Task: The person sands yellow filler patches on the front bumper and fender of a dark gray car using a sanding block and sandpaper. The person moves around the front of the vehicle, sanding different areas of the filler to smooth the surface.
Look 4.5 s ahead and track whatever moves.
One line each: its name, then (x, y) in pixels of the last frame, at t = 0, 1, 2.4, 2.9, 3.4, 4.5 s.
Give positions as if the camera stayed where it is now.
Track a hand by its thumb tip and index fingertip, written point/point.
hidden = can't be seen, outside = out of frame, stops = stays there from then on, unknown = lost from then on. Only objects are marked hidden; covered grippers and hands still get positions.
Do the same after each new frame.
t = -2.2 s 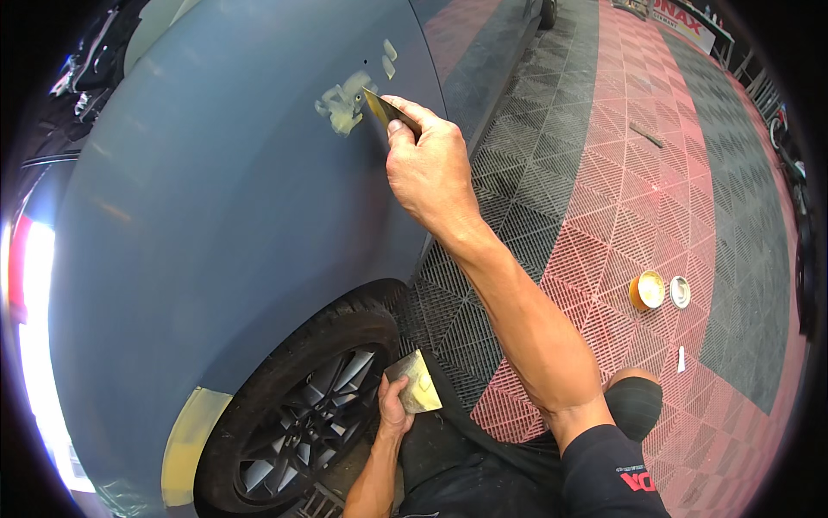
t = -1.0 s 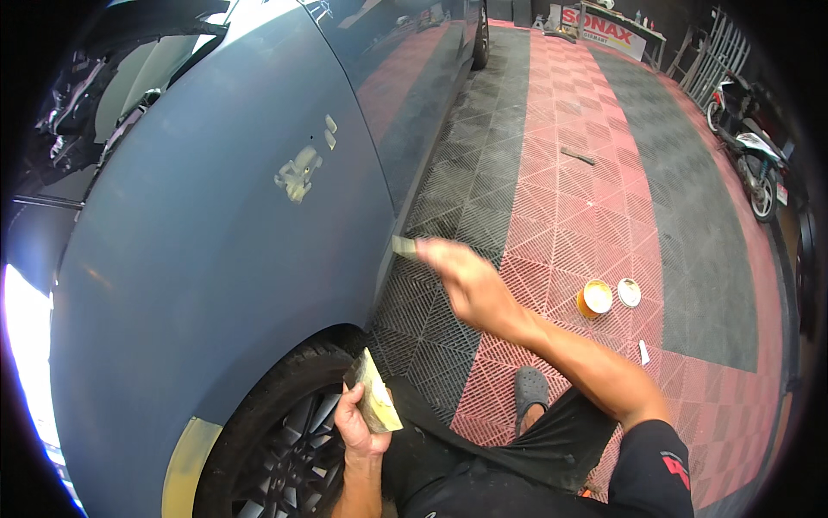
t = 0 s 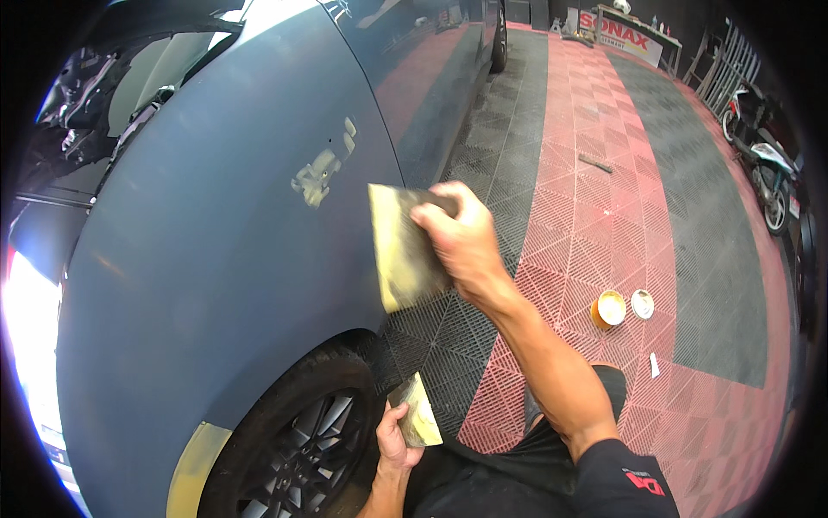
metal putty spreader: (408, 246) (497, 314) hidden hidden hidden hidden
metal putty spreader with yellow filler: (415, 412) (550, 327) hidden hidden hidden hidden
left hand: (402, 406)/(408, 385) (530, 313)/(527, 297) unknown
right hand: (419, 209)/(418, 198) (501, 290)/(499, 293) unknown

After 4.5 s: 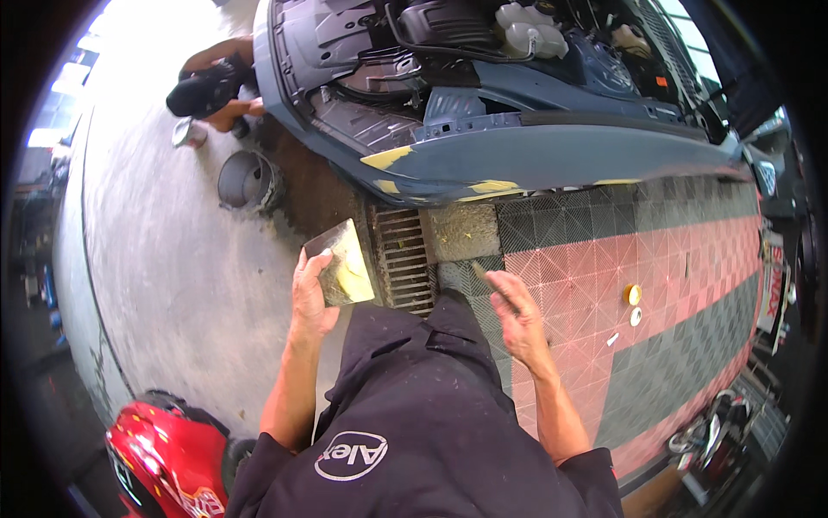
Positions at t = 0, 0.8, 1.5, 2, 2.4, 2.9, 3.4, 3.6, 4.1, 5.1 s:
metal putty spreader: (493, 285) (362, 302) (447, 319) (365, 160) (397, 168) (395, 153) (390, 155) (385, 151) (377, 148) (396, 149)
metal putty spreader with yellow filler: (340, 264) (336, 258) (359, 353) (460, 348) (504, 315) (533, 292) (540, 283) (540, 278) (541, 273) (531, 278)
left hand: (328, 254)/(329, 233) (326, 250)/(328, 233) (342, 362)/(334, 347) (446, 353)/(445, 345) (491, 322)/(490, 315) (522, 299)/(519, 292) (528, 289)/(526, 283) (530, 285)/(527, 279) (531, 280)/(529, 275) (519, 284)/(517, 278)
right hand: (488, 300)/(483, 274) (386, 337)/(344, 332) (473, 320)/(439, 320) (368, 178)/(321, 127) (413, 152)/(392, 180) (403, 135)/(400, 164) (402, 134)/(397, 163) (395, 131)/(390, 162) (395, 132)/(382, 160) (410, 127)/(402, 163)

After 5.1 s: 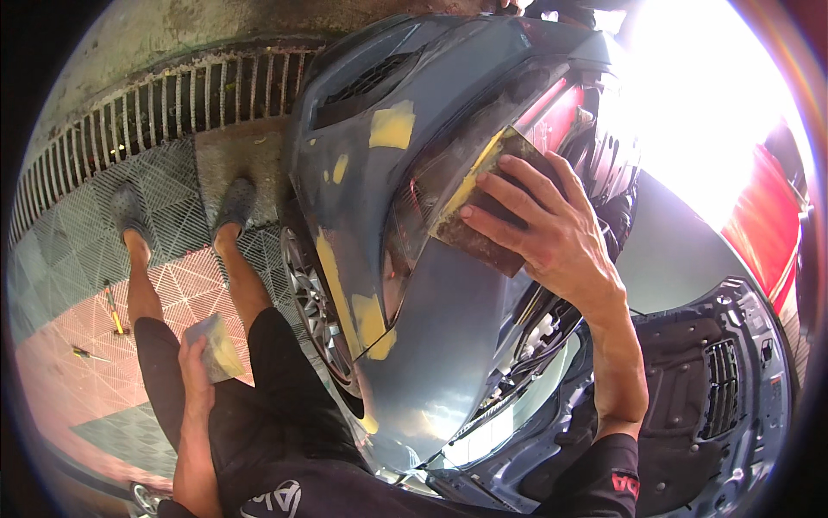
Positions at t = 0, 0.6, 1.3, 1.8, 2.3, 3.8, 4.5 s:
metal putty spreader: (494, 202) (391, 419) (514, 175) (514, 160) (509, 172) (511, 165) (471, 254)
metal putty spreader with yellow filler: (215, 350) (326, 361) (201, 300) (205, 302) (207, 302) (213, 298) (214, 303)
left hand: (200, 337)/(203, 323) (299, 324)/(343, 266) (195, 285)/(203, 275) (200, 286)/(208, 275) (202, 286)/(209, 274) stops
right hand: (521, 241)/(474, 212) (368, 446)/(360, 449) (531, 215)/(505, 158) (523, 191)/(500, 141) (514, 210)/(490, 159) (521, 201)/(490, 143) (461, 286)/(444, 227)

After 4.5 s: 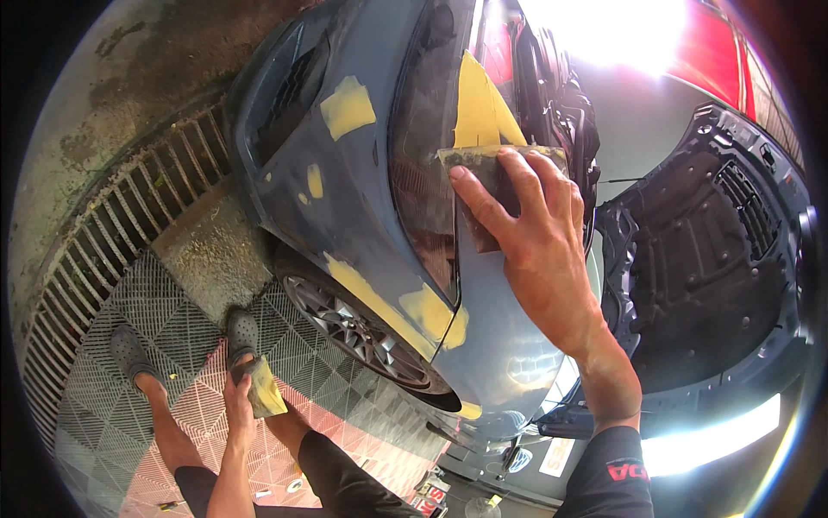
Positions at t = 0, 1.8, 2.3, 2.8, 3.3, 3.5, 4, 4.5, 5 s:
metal putty spreader: (499, 189) (500, 188) (501, 223) (423, 412) (515, 110) (491, 87) (485, 102) (512, 196) (512, 257)
metal putty spreader with yellow filler: (261, 387) (262, 388) (264, 392) (388, 311) (241, 392) (244, 389) (251, 384) (259, 387) (259, 389)
left hand: (246, 375)/(245, 361) (247, 377)/(245, 363) (248, 378)/(246, 365) (350, 308)/(379, 282) (218, 383)/(223, 363) (228, 378)/(229, 365) (235, 373)/(235, 360) (243, 374)/(242, 363) (243, 380)/(240, 362)
right hand: (504, 227)/(461, 175) (501, 227)/(466, 173) (521, 259)/(463, 214) (453, 435)/(404, 476) (532, 158)/(483, 117) (511, 122)/(456, 82) (507, 143)/(453, 103) (516, 235)/(477, 191) (512, 296)/(475, 254)

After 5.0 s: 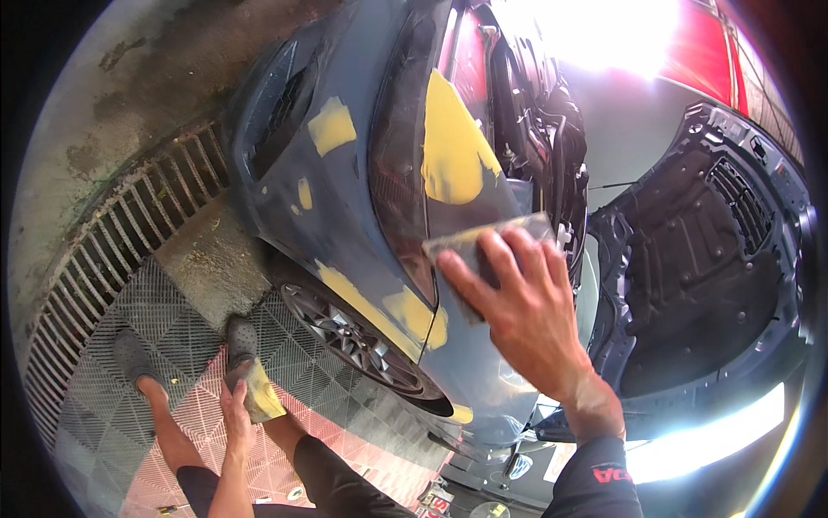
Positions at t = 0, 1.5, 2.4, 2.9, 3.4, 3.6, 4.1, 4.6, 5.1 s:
metal putty spreader: (485, 260) (481, 122) (492, 203) (450, 91) (479, 218) (479, 240) (386, 420) (520, 290) (473, 76)
metal putty spreader with yellow filler: (257, 391) (251, 406) (259, 406) (258, 407) (259, 408) (259, 409) (282, 402) (205, 476) (256, 427)
left hand: (243, 382)/(241, 365) (237, 393)/(236, 383) (244, 394)/(244, 383) (242, 395)/(242, 385) (243, 396)/(243, 386) (244, 396)/(244, 387) (259, 391)/(272, 369) (152, 451)/(166, 422) (220, 423)/(219, 402)
right hand: (488, 298)/(450, 258) (496, 160)/(447, 138) (499, 233)/(461, 189) (475, 125)/(430, 78) (479, 243)/(437, 195) (467, 262)/(438, 216) (406, 466)/(360, 470) (525, 334)/(502, 313) (504, 106)/(461, 72)

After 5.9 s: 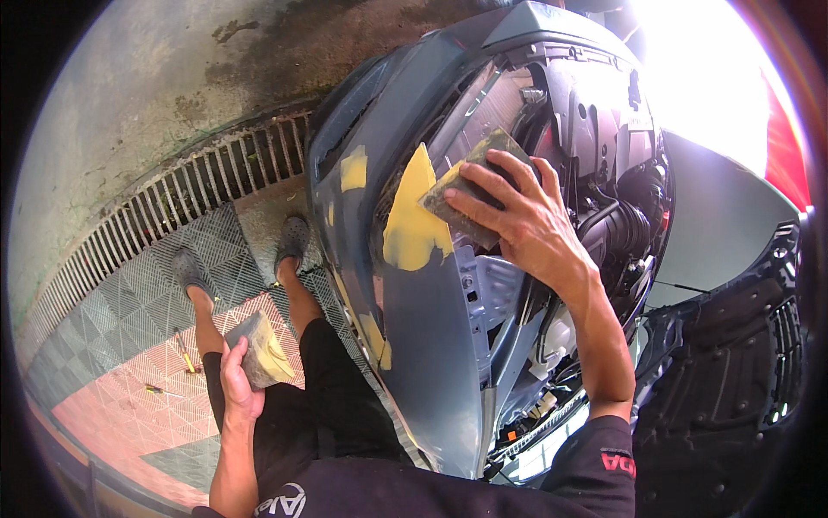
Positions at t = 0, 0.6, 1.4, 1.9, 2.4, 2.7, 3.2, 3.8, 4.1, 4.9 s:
metal putty spreader: (476, 188) (447, 317) (406, 257) (395, 215) (571, 203) (414, 379) (358, 320) (373, 291) (376, 283) (382, 232)
metal putty spreader with yellow filler: (261, 352) (309, 331) (216, 356) (207, 358) (318, 371) (322, 437) (119, 406) (111, 310) (101, 280) (77, 219)
left hand: (241, 341)/(245, 324) (282, 313)/(292, 293) (176, 335)/(192, 318) (169, 345)/(183, 323) (286, 342)/(299, 312) (286, 400)/(320, 359) (98, 382)/(112, 352) (98, 271)/(121, 249) (91, 238)/(118, 219) (80, 177)/(104, 168)
right hand: (493, 227)/(449, 196) (449, 358)/(420, 330) (408, 302)/(390, 251) (383, 258)/(373, 200) (596, 198)/(592, 168) (423, 361)/(430, 320) (353, 340)/(367, 317) (361, 311)/(381, 295) (365, 306)/(385, 287) (367, 252)/(392, 243)

